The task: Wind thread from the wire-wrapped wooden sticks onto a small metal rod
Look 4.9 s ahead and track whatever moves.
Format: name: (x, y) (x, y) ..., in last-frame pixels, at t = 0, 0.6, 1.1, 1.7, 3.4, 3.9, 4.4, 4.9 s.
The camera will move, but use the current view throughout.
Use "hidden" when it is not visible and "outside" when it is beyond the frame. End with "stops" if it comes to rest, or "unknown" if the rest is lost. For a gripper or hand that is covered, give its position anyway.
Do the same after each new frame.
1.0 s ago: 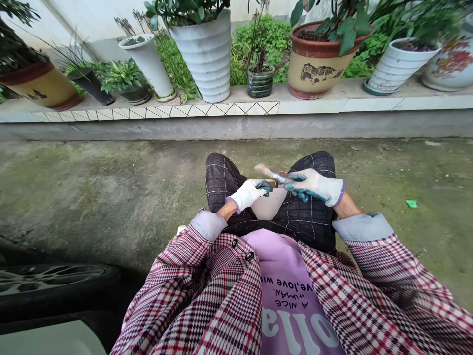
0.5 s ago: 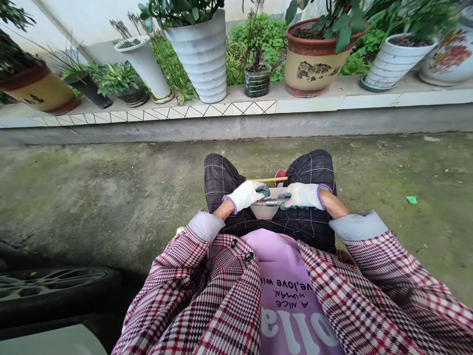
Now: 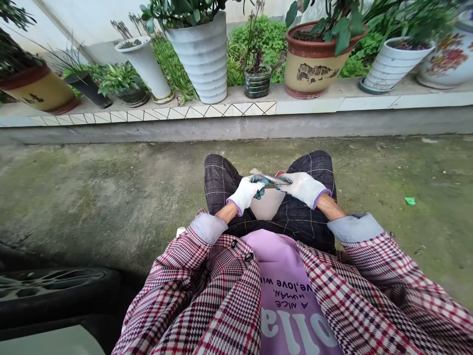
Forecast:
wire-wrapped wooden stick: hidden (263, 179) (264, 179) (264, 179) (280, 175) (271, 198) (279, 179) (279, 177)

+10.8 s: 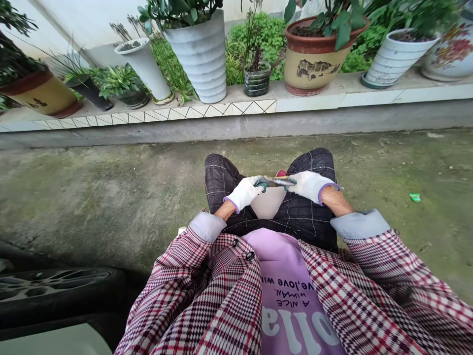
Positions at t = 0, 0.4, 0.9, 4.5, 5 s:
wire-wrapped wooden stick: (281, 178) (281, 176) (275, 191) (278, 179) (278, 179)

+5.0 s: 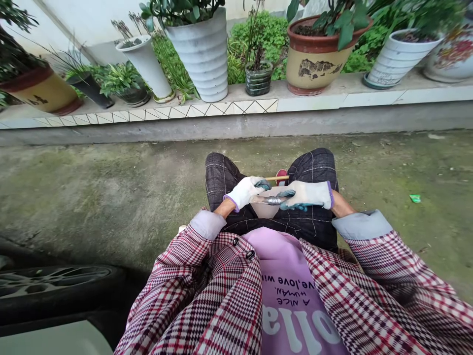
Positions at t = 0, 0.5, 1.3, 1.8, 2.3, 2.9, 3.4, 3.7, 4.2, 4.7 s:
wire-wrapped wooden stick: (280, 179) (280, 180) (276, 190) (279, 178) (276, 190) (281, 168) (273, 195) (279, 174) (273, 197) (284, 172)

